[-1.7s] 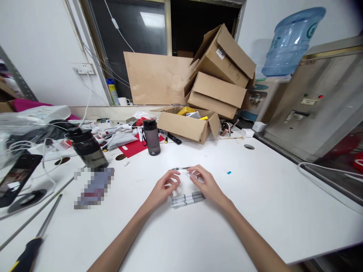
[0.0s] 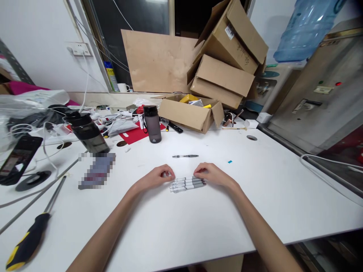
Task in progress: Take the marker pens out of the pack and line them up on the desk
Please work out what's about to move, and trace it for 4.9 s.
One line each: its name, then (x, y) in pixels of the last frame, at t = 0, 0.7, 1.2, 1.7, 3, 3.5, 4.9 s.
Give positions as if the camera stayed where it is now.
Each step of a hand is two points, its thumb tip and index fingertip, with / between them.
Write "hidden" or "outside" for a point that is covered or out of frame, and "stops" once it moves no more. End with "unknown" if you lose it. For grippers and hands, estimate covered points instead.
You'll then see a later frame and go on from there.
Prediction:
dark pen with clear barrel: (185, 156) (185, 156) (185, 156) (185, 156) (189, 157) (184, 167) (183, 170)
left hand: (174, 177)/(175, 178) (176, 175)/(179, 178) (175, 173)/(178, 175) (169, 161)/(169, 156) (176, 163)/(176, 158) (180, 170)/(181, 166) (179, 169)/(173, 178)
right hand: (196, 174)/(195, 177) (196, 173)/(196, 178) (197, 170)/(195, 175) (204, 162)/(199, 155) (202, 156)/(202, 154) (192, 168)/(188, 168) (190, 169)/(190, 176)

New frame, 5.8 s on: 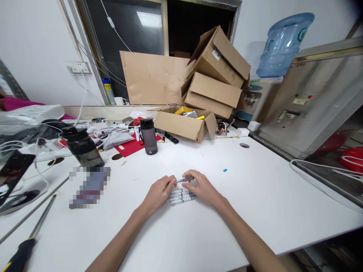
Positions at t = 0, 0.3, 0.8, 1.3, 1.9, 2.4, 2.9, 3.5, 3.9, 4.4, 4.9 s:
dark pen with clear barrel: (181, 181) (180, 181) (181, 181) (181, 182) (184, 181) (184, 183) (186, 177) (183, 172) (179, 173) (179, 176) (165, 177)
left hand: (175, 180)/(175, 189) (174, 180)/(175, 190) (175, 180)/(177, 190) (177, 180)/(176, 192) (179, 179)/(184, 188) (179, 179)/(183, 189) (179, 178)/(184, 177) (177, 176)/(181, 174) (174, 175)/(179, 173) (177, 178)/(182, 176) (172, 174)/(173, 173)
right hand: (185, 183)/(183, 181) (186, 181)/(183, 182) (186, 181)/(184, 181) (186, 180)/(185, 180) (189, 183)/(188, 172) (189, 184)/(188, 173) (193, 176)/(192, 166) (200, 163)/(200, 159) (201, 162)/(201, 160) (191, 171)/(191, 178) (205, 160)/(204, 163)

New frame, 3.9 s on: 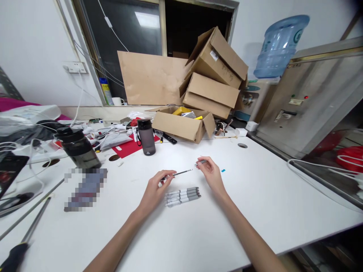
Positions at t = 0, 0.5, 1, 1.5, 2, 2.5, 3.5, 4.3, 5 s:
dark pen with clear barrel: (177, 174) (177, 177) (163, 178) (168, 178) (169, 180) (168, 180) (166, 177) (174, 169) (176, 175)
left hand: (172, 176)/(177, 174) (174, 179)/(180, 177) (169, 175)/(171, 174) (171, 179)/(174, 177) (172, 180)/(176, 178) (171, 180)/(175, 178) (169, 177)/(176, 175) (166, 171)/(167, 170) (172, 175)/(172, 173)
right hand: (199, 163)/(199, 161) (189, 171)/(189, 179) (203, 160)/(202, 164) (198, 163)/(198, 164) (200, 162)/(199, 166) (204, 159)/(203, 172) (201, 161)/(200, 167) (198, 163)/(199, 167) (193, 168)/(189, 173)

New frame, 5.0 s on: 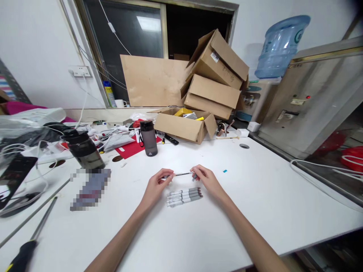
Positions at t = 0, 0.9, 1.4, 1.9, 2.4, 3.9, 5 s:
left hand: (174, 175)/(174, 174) (172, 175)/(173, 173) (176, 178)/(177, 177) (177, 179)/(178, 179) (176, 179)/(177, 179) (177, 181)/(175, 181) (181, 181)/(183, 181)
right hand: (195, 169)/(191, 173) (195, 170)/(193, 169) (190, 175)/(189, 172) (192, 173)/(188, 174) (191, 174)/(188, 173) (190, 177)/(185, 179) (190, 172)/(190, 174)

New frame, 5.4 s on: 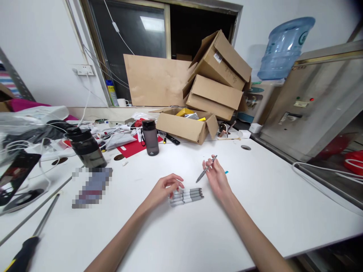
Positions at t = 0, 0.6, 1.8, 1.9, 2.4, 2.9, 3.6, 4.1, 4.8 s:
dark pen with clear barrel: (206, 168) (210, 171) (210, 170) (208, 170) (210, 170) (197, 177) (188, 180) (184, 173) (182, 189)
left hand: (180, 183)/(183, 183) (171, 181)/(175, 182) (170, 183)/(175, 184) (171, 183)/(176, 184) (170, 184)/(175, 184) (176, 179)/(181, 179) (177, 177)/(178, 178) (171, 174)/(172, 177) (172, 189)/(171, 192)
right hand: (214, 158)/(214, 158) (221, 158)/(221, 164) (221, 158)/(219, 160) (219, 159)/(219, 160) (221, 157)/(217, 159) (196, 171)/(195, 172) (194, 173)/(190, 179) (197, 170)/(195, 175) (194, 184)/(193, 188)

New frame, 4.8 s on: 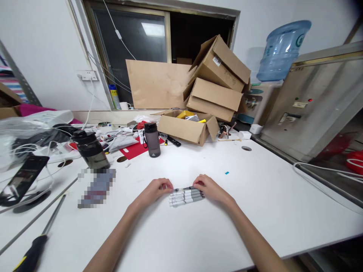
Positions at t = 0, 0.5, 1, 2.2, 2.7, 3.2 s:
white pen with grey grip: (185, 193) (185, 193) (185, 193) (187, 193) (185, 173) (184, 165)
dark pen with clear barrel: (184, 189) (184, 190) (184, 190) (186, 189) (185, 170) (184, 163)
bunch of white and grey pens: (187, 199) (187, 199) (187, 199) (187, 199) (185, 176) (184, 168)
left hand: (174, 189)/(173, 192) (173, 190)/(173, 193) (173, 187)/(173, 192) (174, 180)/(177, 175) (171, 161)/(174, 158) (174, 155)/(176, 154)
right hand: (195, 184)/(194, 188) (195, 184)/(194, 188) (195, 182)/(193, 187) (193, 176)/(187, 176) (194, 159)/(190, 157) (188, 153)/(185, 154)

